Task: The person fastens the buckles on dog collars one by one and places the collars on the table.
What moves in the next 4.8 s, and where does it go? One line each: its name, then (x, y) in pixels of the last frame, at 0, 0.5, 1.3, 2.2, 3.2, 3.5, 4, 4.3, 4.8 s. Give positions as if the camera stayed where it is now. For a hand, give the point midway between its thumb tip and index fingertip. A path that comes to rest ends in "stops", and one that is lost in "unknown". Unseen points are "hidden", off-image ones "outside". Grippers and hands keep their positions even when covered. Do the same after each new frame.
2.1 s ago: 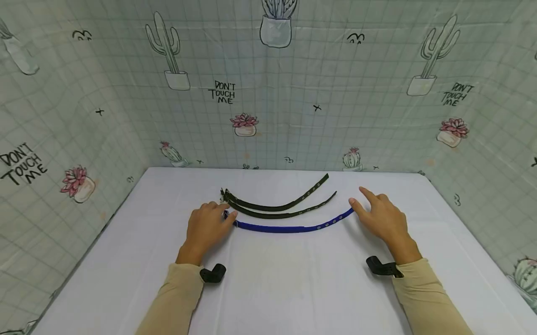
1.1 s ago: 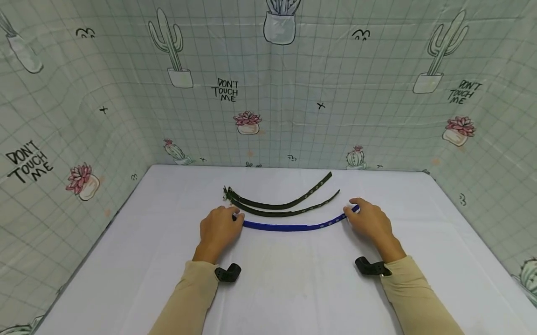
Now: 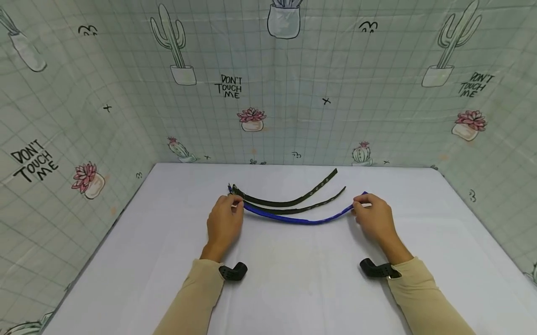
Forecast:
blue dog collar: (297, 221) (298, 216) (294, 217) (300, 234) (300, 240) (300, 241) (300, 245) stops
left hand: (245, 201) (246, 194) (234, 194) (246, 194) (248, 194) (251, 194) (254, 194) stops
right hand: (354, 201) (357, 199) (354, 195) (354, 192) (350, 189) (343, 192) (331, 192) (324, 189) (311, 186)

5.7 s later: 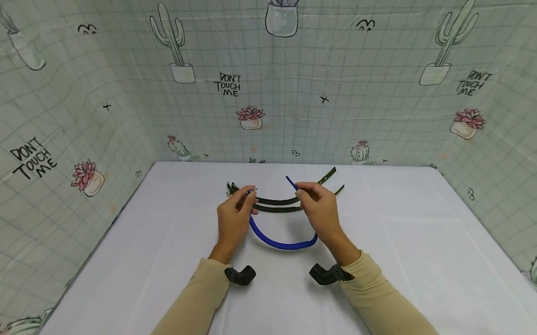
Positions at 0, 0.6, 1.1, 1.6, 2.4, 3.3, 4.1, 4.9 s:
blue dog collar: (289, 247) (287, 250) (287, 250) (286, 247) (289, 249) (280, 240) (283, 241) (288, 238)
left hand: (258, 190) (269, 185) (274, 187) (276, 191) (280, 193) (258, 185) (258, 187) (286, 200)
right hand: (298, 188) (284, 197) (285, 197) (286, 196) (283, 198) (285, 204) (283, 203) (295, 196)

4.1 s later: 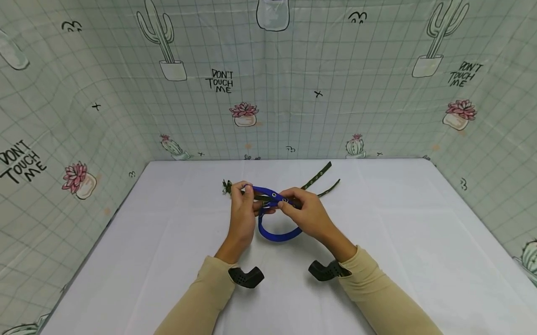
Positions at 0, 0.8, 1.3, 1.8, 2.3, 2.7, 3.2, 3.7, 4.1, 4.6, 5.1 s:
left hand: (253, 185) (282, 197) (284, 199) (282, 199) (282, 199) (279, 196) (280, 197) (280, 197) (279, 197) stops
right hand: (279, 200) (291, 193) (296, 181) (295, 187) (296, 191) (293, 191) (291, 197) (288, 197) (286, 196) (281, 195) (281, 196)

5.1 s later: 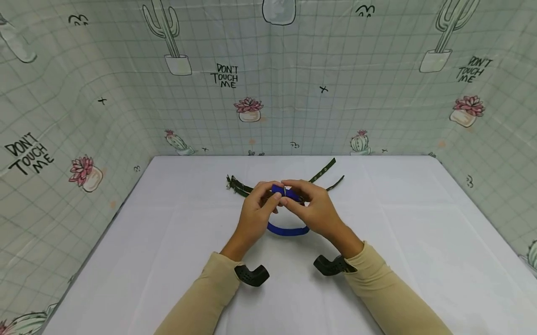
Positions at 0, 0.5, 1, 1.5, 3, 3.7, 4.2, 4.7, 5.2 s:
left hand: (283, 189) (272, 183) (265, 179) (285, 192) (286, 196) (284, 196) (280, 189) stops

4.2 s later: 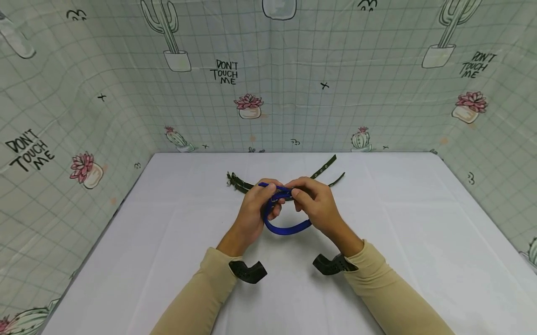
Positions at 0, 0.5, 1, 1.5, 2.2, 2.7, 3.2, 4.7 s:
left hand: (280, 186) (279, 187) (279, 188) (285, 193) (287, 191) (290, 193) (293, 194) (294, 198)

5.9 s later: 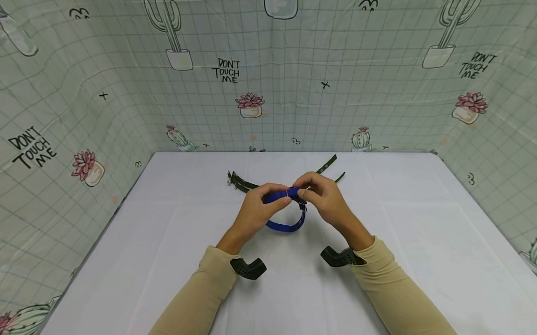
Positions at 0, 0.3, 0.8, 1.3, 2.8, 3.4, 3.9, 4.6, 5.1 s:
blue dog collar: (284, 228) (284, 230) (286, 230) (287, 234) (279, 225) (272, 221) (257, 221) (242, 223) (237, 231)
left hand: (292, 194) (291, 193) (292, 194) (291, 193) (267, 182) (256, 185) (244, 192) (230, 200) (223, 207)
right hand: (297, 189) (298, 188) (295, 191) (292, 192) (293, 186) (293, 192) (278, 196) (265, 202) (261, 206)

